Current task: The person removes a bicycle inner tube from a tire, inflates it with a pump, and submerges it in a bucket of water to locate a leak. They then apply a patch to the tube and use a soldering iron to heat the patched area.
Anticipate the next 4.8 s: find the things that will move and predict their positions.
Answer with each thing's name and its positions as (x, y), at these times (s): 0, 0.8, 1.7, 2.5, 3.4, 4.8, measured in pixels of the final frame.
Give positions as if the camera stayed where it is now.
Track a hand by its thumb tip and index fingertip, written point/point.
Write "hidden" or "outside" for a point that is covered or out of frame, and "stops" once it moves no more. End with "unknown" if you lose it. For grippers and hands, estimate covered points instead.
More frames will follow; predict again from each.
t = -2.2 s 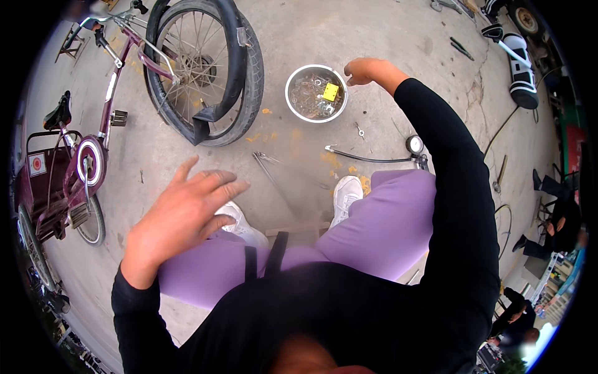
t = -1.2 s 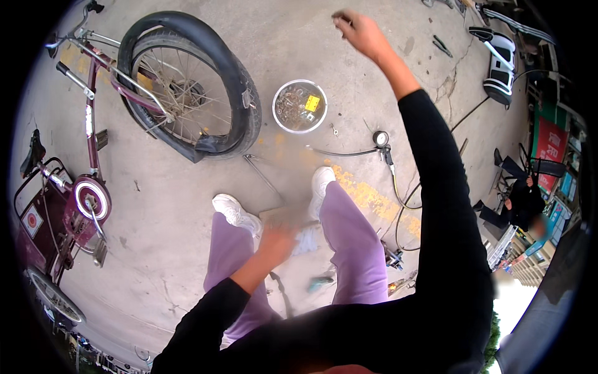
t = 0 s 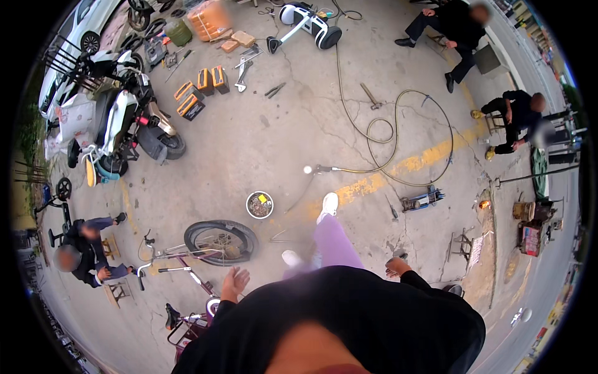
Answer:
left hand: (227, 260)/(237, 259) (292, 148)/(290, 150) (328, 20)/(327, 24) outside outside outside
right hand: (386, 264)/(385, 267) (401, 181)/(400, 185) (407, 85)/(408, 87) (411, 8)/(414, 11) outside outside

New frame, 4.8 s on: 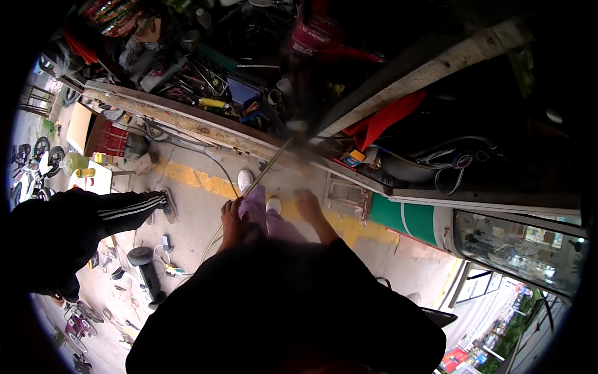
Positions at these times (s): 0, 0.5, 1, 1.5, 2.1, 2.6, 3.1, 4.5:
large black ribbed battery charger with yellow label: hidden hidden hidden hidden (346, 74) (346, 74) (346, 74) (313, 67)
left hand: (246, 215)/(241, 198) (205, 179)/(204, 174) (219, 153)/(220, 151) (318, 67)/(322, 66) (329, 94)/(334, 90) (329, 101)/(334, 95) (329, 99)/(330, 95) (255, 67)/(259, 68)
right hand: (298, 197)/(295, 193) (301, 108)/(300, 103) (296, 115)/(294, 113) (363, 157)/(359, 154) (438, 116)/(436, 114) (391, 78)/(394, 77) (396, 89)/(398, 87) (363, 20)/(364, 23)

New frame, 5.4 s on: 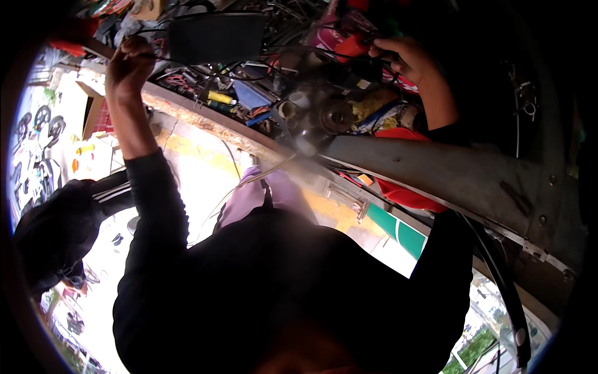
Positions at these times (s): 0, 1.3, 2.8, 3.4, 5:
large black ribbed battery charger with yellow label: (304, 64) (342, 72) (202, 128) (237, 145) (243, 140)
black box power adapter with cords and red clips: (217, 37) hidden (143, 167) (174, 142) (161, 149)
left hand: (123, 40)/(120, 46) (314, 24)/(324, 21) (92, 133)/(94, 122) (135, 119)/(136, 110) (168, 132)/(160, 120)
right hand: (378, 41)/(374, 45) (445, 72)/(431, 53) (207, 152)/(209, 112) (234, 153)/(241, 126) (232, 145)/(241, 123)

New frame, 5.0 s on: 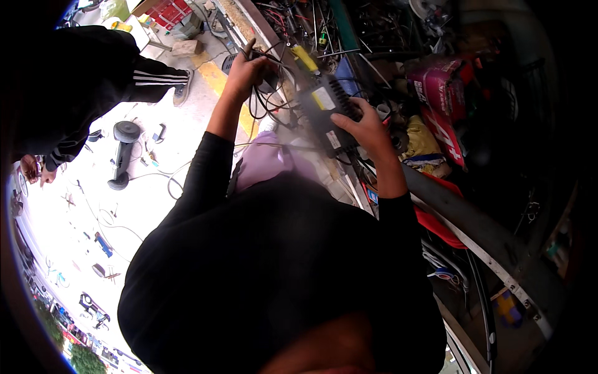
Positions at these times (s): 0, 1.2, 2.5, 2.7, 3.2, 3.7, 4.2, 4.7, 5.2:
large black ribbed battery charger with yellow label: (331, 114) (393, 127) (240, 234) (241, 182) (235, 258) outside (437, 279) (476, 352) hidden
black box power adapter with cords and red clips: (239, 68) (237, 143) (227, 211) (222, 216) (221, 231) (211, 241) (195, 237) (211, 224) (197, 228)
left hand: (263, 58)/(255, 41) (211, 123)/(216, 134) (204, 197)/(214, 201) (195, 216)/(204, 217) (196, 218)/(204, 216) (185, 238)/(192, 238) (177, 245)/(179, 236) (191, 233)/(192, 229) (185, 212)/(183, 202)
right hand: (337, 116)/(345, 102) (412, 162)/(410, 122) (240, 271)/(186, 254) (266, 215)/(226, 191) (256, 290)/(202, 229) unknown

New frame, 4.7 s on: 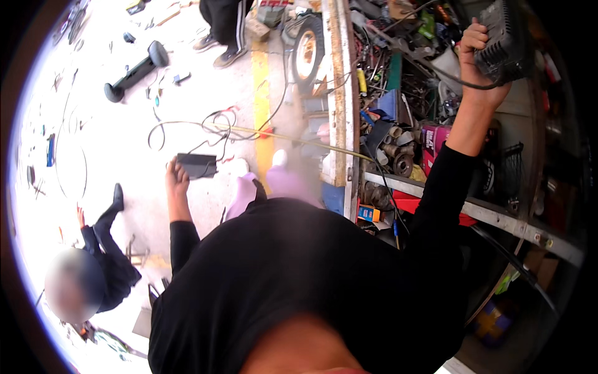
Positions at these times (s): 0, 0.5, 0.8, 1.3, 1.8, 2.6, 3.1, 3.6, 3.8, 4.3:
large black ribbed battery charger with yellow label: (505, 39) hidden hidden outside (228, 72) (270, 75) (441, 58) (468, 132) (443, 145) (414, 163)
black box power adapter with cords and red clips: (197, 165) (192, 149) (219, 115) (214, 120) (207, 131) (228, 132) (206, 169) (201, 159) (208, 152) (195, 165)
left hand: (170, 160)/(175, 156) (198, 120)/(200, 113) (223, 102)/(212, 90) (230, 98)/(235, 104) (204, 100)/(214, 104) (229, 112)/(237, 111) (193, 145)/(197, 146) (187, 139)/(191, 139) (192, 137)/(195, 137) (183, 152)/(185, 154)
right hand: (513, 59)/(479, 24) (521, 33)/outside outside outside (236, 62)/(221, 68) (287, 73)/(269, 74) (448, 69)/(440, 58) (464, 130)/(486, 131) (440, 144)/(461, 139) (416, 165)/(421, 158)

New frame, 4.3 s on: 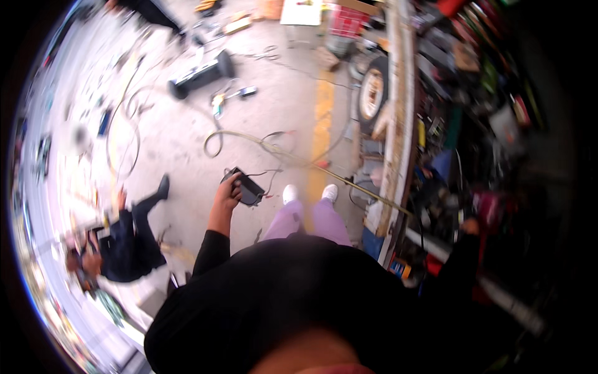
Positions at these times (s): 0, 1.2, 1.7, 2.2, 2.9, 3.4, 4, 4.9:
black box power adapter with cords and red clips: (246, 188) (195, 215) (143, 268) (175, 261) (177, 231) (170, 215) (173, 227) (112, 186)
left hand: (237, 174)/(238, 176) (124, 246)/(128, 229) (108, 304)/(103, 294) (138, 277)/(136, 269) (149, 237)/(148, 229) (149, 223)/(151, 213) (144, 218)/(152, 209) (96, 193)/(107, 175)
right hand: (458, 227)/(464, 220) (279, 177)/(273, 191) (339, 111)/(333, 113) (332, 64)/(317, 62) (316, 35)/(282, 28) (158, 94)/(153, 108) (48, 152)/(49, 161) (78, 192)/(80, 197)

